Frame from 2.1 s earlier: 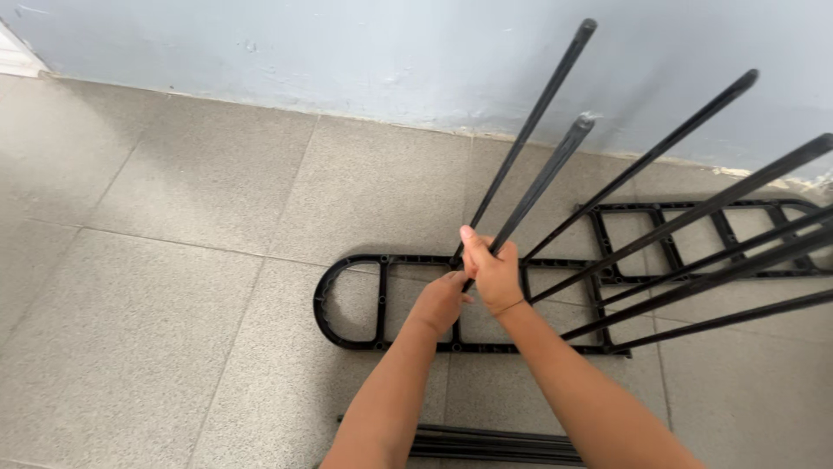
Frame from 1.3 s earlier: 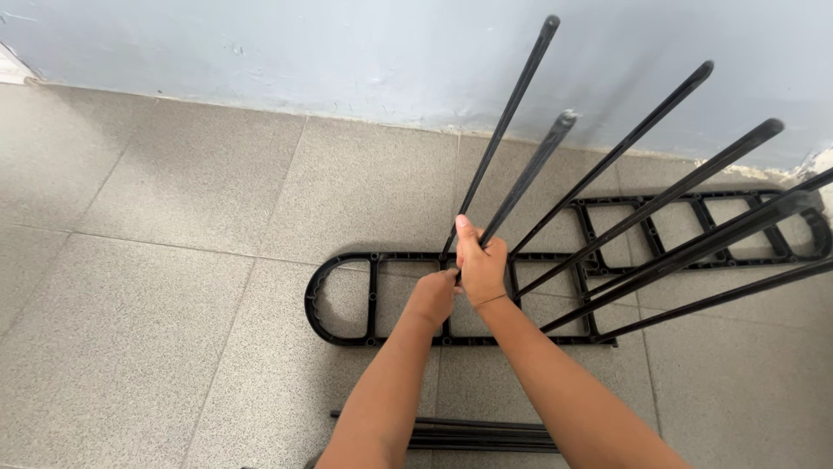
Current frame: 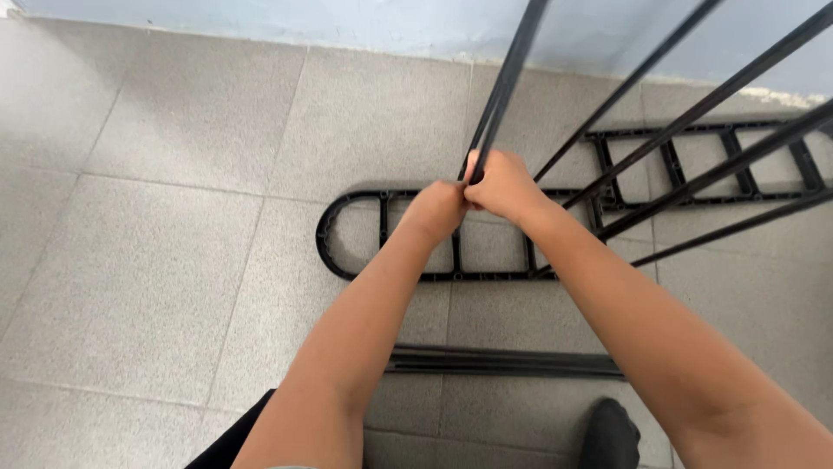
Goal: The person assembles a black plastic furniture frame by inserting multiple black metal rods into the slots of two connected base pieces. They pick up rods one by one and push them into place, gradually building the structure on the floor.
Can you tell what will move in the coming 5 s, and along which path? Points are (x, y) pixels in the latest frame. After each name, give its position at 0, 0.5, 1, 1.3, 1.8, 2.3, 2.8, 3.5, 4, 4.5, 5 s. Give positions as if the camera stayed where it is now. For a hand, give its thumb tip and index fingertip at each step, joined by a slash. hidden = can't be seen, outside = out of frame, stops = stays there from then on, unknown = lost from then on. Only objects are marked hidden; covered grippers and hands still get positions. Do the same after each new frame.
black metal rod: (498, 104) (523, 116) stops
black metal rod: hidden (482, 343) (484, 336) (467, 298) (462, 219) (501, 149) (511, 148) (527, 161) (518, 176) (520, 182) (521, 185)
left hand: (469, 200)/(469, 201) (443, 328)/(444, 328) (440, 334)/(446, 327) (441, 283)/(445, 269) (477, 263)/(470, 245) (483, 230)/(482, 214) (481, 233)/(484, 212) (495, 239)/(492, 214) (493, 241)/(484, 226) (482, 234)/(492, 219) (479, 240)/(489, 224)
right hand: (469, 192)/(470, 187) (509, 351)/(509, 335) (503, 342)/(498, 331) (502, 316)/(502, 308) (482, 267)/(482, 252) (472, 233)/(479, 219) (472, 231)/(477, 216) (480, 241)/(482, 217) (468, 248)/(472, 234) (478, 240)/(475, 228) (475, 244)/(477, 241)

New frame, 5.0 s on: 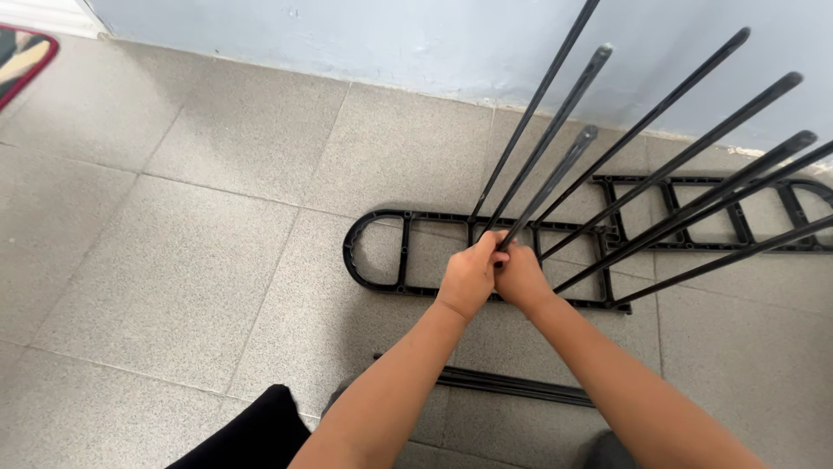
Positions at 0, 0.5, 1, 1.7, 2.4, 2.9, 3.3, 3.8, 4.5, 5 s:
black metal rod: (534, 206) (535, 191) (547, 187) stops
black metal rod: hidden hidden hidden (508, 372) (501, 369) (444, 302) (425, 196) (423, 96) (435, 80) (433, 79)
left hand: (495, 250)/(504, 236) (503, 248)/(509, 230) (453, 288)/(453, 265) (440, 355)/(443, 349) (436, 347)/(441, 345) (415, 297)/(424, 280) (441, 270)/(442, 255) (415, 190)/(411, 183) (414, 168)/(411, 161) (410, 170)/(409, 164)
right hand: (490, 259)/(492, 257) (493, 259)/(496, 245) (489, 264)/(496, 257) (490, 347)/(495, 340) (482, 357)/(479, 356) (451, 318)/(453, 305) (418, 210)/(432, 206) (403, 154)/(411, 145) (405, 130)/(414, 125) (402, 130)/(410, 127)

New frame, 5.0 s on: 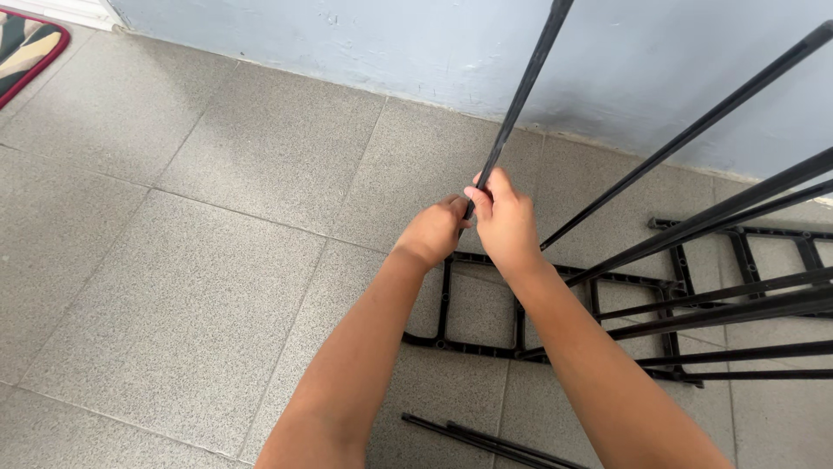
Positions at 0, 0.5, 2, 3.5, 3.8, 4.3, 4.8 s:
black metal rod: (508, 125) (513, 123) (500, 130) (526, 153) (532, 205) stops
black metal rod: hidden hidden hidden (573, 468) (573, 468) outside (514, 391)
left hand: (465, 222)/(463, 214) (467, 220)/(464, 213) (463, 223)/(464, 214) (460, 256)/(452, 245) (467, 372)/(470, 364) (465, 442)/(471, 430) (458, 328)/(459, 314)
right hand: (469, 187)/(479, 183) (472, 186)/(483, 185) (468, 200)/(478, 193) (483, 267)/(496, 245) (501, 386)/(502, 381) (520, 461)/(516, 444) (513, 389)/(510, 375)

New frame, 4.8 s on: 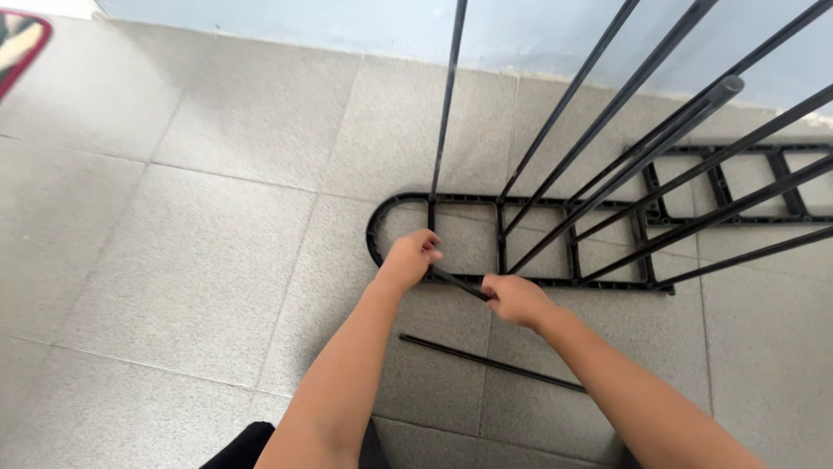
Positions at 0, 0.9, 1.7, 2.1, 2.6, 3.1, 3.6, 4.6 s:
black metal rod: (479, 294) (483, 237) (475, 121) (472, 115) (466, 119) (453, 116) (453, 120) (480, 134)
left hand: (435, 256)/(436, 244) (490, 239)/(490, 233) (446, 199)/(443, 184) (441, 193)/(438, 183) (441, 193)/(438, 186) (423, 188)/(433, 178) (434, 191)/(433, 185) (449, 332)/(460, 319)
right hand: (489, 305)/(487, 293) (457, 203)/(460, 184) (460, 133)/(462, 131) (455, 125)/(458, 124) (444, 126)/(453, 123) (432, 122)/(433, 115) (426, 126)/(434, 122) (497, 333)/(497, 324)

